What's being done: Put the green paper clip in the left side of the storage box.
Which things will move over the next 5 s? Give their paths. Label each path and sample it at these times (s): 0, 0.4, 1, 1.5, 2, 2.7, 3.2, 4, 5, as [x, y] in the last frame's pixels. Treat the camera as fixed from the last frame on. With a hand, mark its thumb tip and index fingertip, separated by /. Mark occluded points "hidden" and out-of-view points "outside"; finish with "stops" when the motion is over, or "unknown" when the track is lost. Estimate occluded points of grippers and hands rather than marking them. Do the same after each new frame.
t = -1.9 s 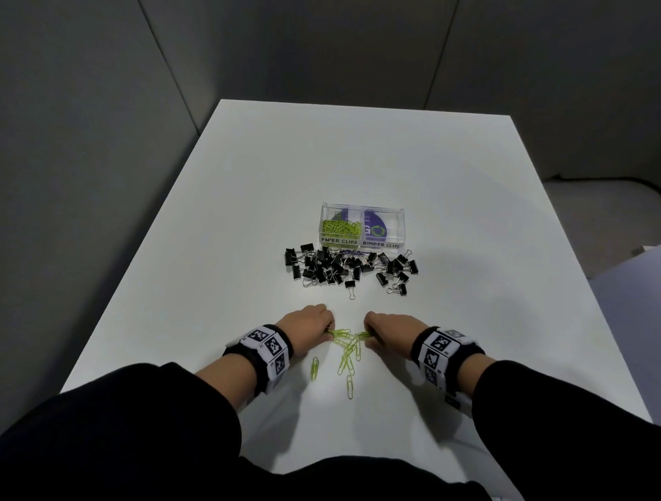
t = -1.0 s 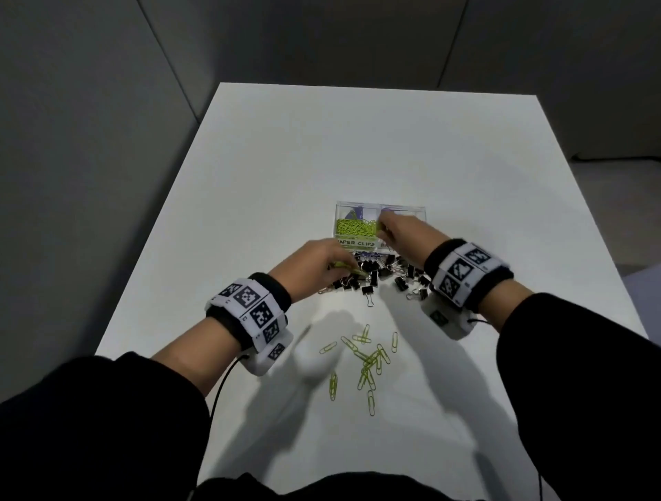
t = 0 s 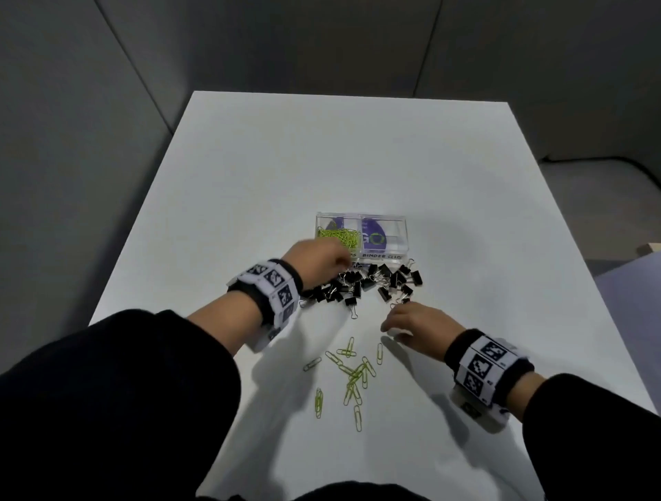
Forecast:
left hand: [348, 264]/[350, 264] [351, 363]/[361, 340] [336, 346]/[350, 340] [341, 347]/[348, 345] [319, 341]/[314, 344] [314, 346]/[317, 346] [334, 366]/[323, 365] [337, 353]/[342, 352] [322, 342]/[329, 343]
right hand: [392, 332]/[378, 324] [383, 360]/[381, 358] [385, 353]/[380, 350] [384, 357]/[378, 352] [381, 353]/[385, 353] [392, 347]/[390, 347] [357, 370]/[367, 358] [392, 335]/[388, 337] [383, 340]/[381, 341]

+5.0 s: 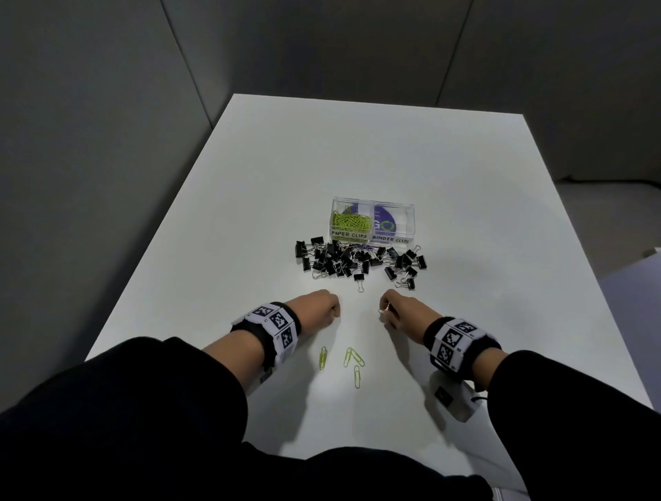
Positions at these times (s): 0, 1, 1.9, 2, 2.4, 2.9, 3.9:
left hand: [330, 308]/[336, 312] [318, 336]/[323, 333] [323, 316]/[318, 315] [321, 317]/[316, 316] [307, 320]/[310, 324] [311, 325]/[314, 330] [339, 199]/[346, 197]
right hand: [386, 311]/[383, 312] [356, 349]/[358, 354] [364, 355]/[367, 353] [364, 353]/[367, 355] [370, 357]/[372, 362] [363, 364]/[366, 370] [359, 202]/[349, 197]

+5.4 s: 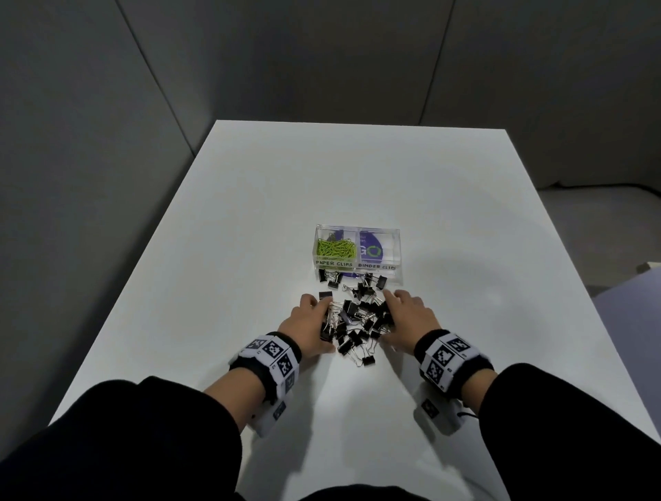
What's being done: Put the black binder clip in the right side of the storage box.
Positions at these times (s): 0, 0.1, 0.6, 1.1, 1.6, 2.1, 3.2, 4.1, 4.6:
bunch of black binder clips: [327, 330] [326, 331] [331, 329] [330, 328] [322, 323] [343, 261] [375, 252] stops
black binder clip: [387, 318] [392, 320] [383, 321] [381, 323] [394, 313] [378, 236] [390, 252] stops
left hand: [335, 348]/[330, 296] [333, 348]/[330, 299] [332, 341]/[328, 318] [334, 334]/[328, 321] [329, 330]/[331, 324] [344, 265]/[350, 254] [339, 313]/[339, 279] [343, 337]/[354, 289] [348, 330]/[343, 304]
right hand: [379, 337]/[384, 288] [385, 345]/[390, 294] [376, 340]/[383, 317] [379, 335]/[378, 323] [389, 318]/[384, 315] [375, 234]/[372, 228] [369, 309]/[371, 278] [377, 335]/[367, 284] [371, 327]/[373, 304]

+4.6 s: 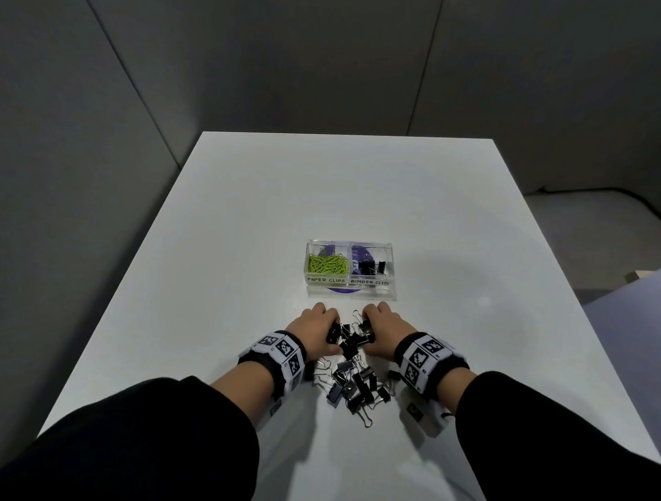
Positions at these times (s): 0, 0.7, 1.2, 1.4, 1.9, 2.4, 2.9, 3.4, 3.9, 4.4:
bunch of black binder clips: [334, 333] [334, 330] [330, 320] [331, 309] [359, 252] [362, 266] [362, 266] [362, 266] hidden hidden
bunch of black binder clips: [366, 330] [358, 329] [381, 317] [396, 286] [380, 268] [380, 268] [380, 268] [380, 268] hidden hidden
bunch of black binder clips: hidden hidden hidden hidden hidden hidden [362, 326] [348, 332] [334, 340] [330, 356]
bunch of black binder clips: hidden hidden hidden hidden hidden [374, 334] [386, 330] [391, 330] [380, 335] [369, 341]
left hand: [341, 350]/[335, 322] [331, 334]/[335, 323] [337, 324]/[339, 317] [338, 313]/[344, 306] [364, 253]/[368, 249] [379, 286]/[381, 282] [359, 336]/[371, 311] [354, 324]/[359, 313] [342, 357]/[346, 328] [333, 363]/[335, 346]
right hand: [364, 346]/[366, 321] [365, 333]/[353, 317] [378, 319]/[372, 310] [390, 286]/[381, 278] [390, 270]/[387, 264] [375, 337]/[366, 318] [384, 336]/[385, 333] [383, 332]/[385, 336] [352, 345]/[361, 336] [362, 344]/[371, 342]

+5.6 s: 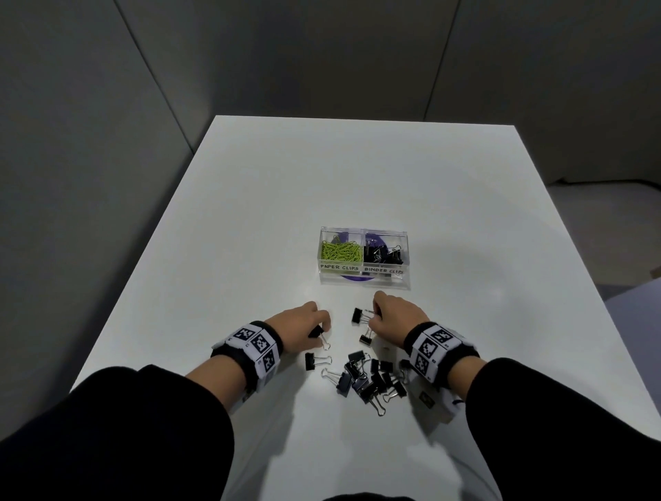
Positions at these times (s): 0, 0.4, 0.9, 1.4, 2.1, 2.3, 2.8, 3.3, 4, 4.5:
bunch of black binder clips: [317, 332] [336, 323] [360, 312] [339, 292] [388, 256] hidden hidden hidden hidden hidden
bunch of black binder clips: [377, 310] [375, 324] [369, 339] [390, 330] [417, 252] [392, 241] [392, 253] hidden hidden hidden
bunch of black binder clips: [346, 380] [346, 380] [346, 380] [346, 380] [346, 380] [346, 380] [346, 380] [355, 377] [354, 350] [359, 342]
bunch of black binder clips: [382, 379] [382, 379] [382, 379] [382, 379] [382, 379] [382, 379] [382, 379] [387, 380] [380, 351] [381, 343]
left hand: [321, 341]/[324, 327] [331, 312]/[338, 305] [364, 321]/[365, 304] [346, 300]/[344, 285] [381, 246]/[395, 225] [376, 234]/[386, 226] [325, 362]/[325, 330] [361, 400]/[370, 340] [357, 358]/[364, 327] [359, 350]/[360, 328]
right hand: [375, 315]/[379, 313] [374, 327]/[363, 322] [372, 349]/[364, 331] [392, 331]/[394, 323] [415, 253]/[411, 251] [393, 246]/[389, 229] [409, 355]/[404, 332] [380, 416]/[376, 343] [384, 359]/[381, 341] [380, 344]/[380, 335]

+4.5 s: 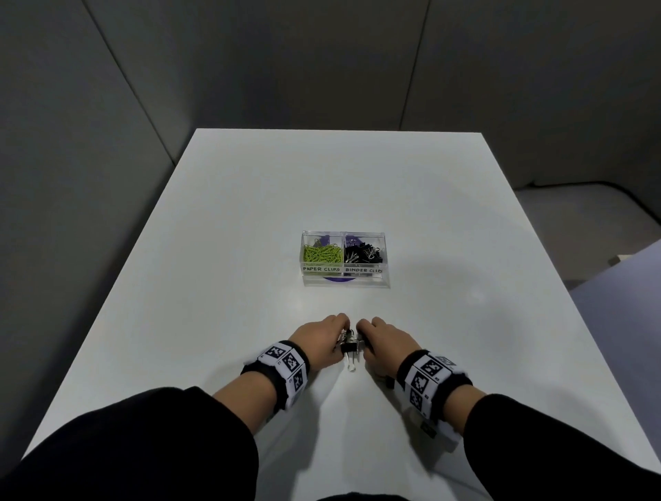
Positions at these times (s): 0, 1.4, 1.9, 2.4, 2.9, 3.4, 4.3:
bunch of black binder clips: [342, 339] [340, 357] [339, 355] [325, 331] [357, 337] [364, 340] [325, 270]
bunch of black binder clips: [364, 339] [408, 321] [398, 364] [408, 349] [406, 363] [406, 348] [365, 242]
left hand: [343, 347]/[344, 327] [348, 366]/[333, 345] [338, 352]/[335, 346] [332, 331]/[329, 330] [367, 349]/[355, 325] [359, 335]/[354, 323] [326, 275]/[330, 268]
right hand: [362, 340]/[362, 332] [403, 319]/[402, 329] [380, 392]/[394, 359] [407, 352]/[407, 347] [389, 372]/[409, 358] [405, 350]/[403, 351] [366, 240]/[361, 240]

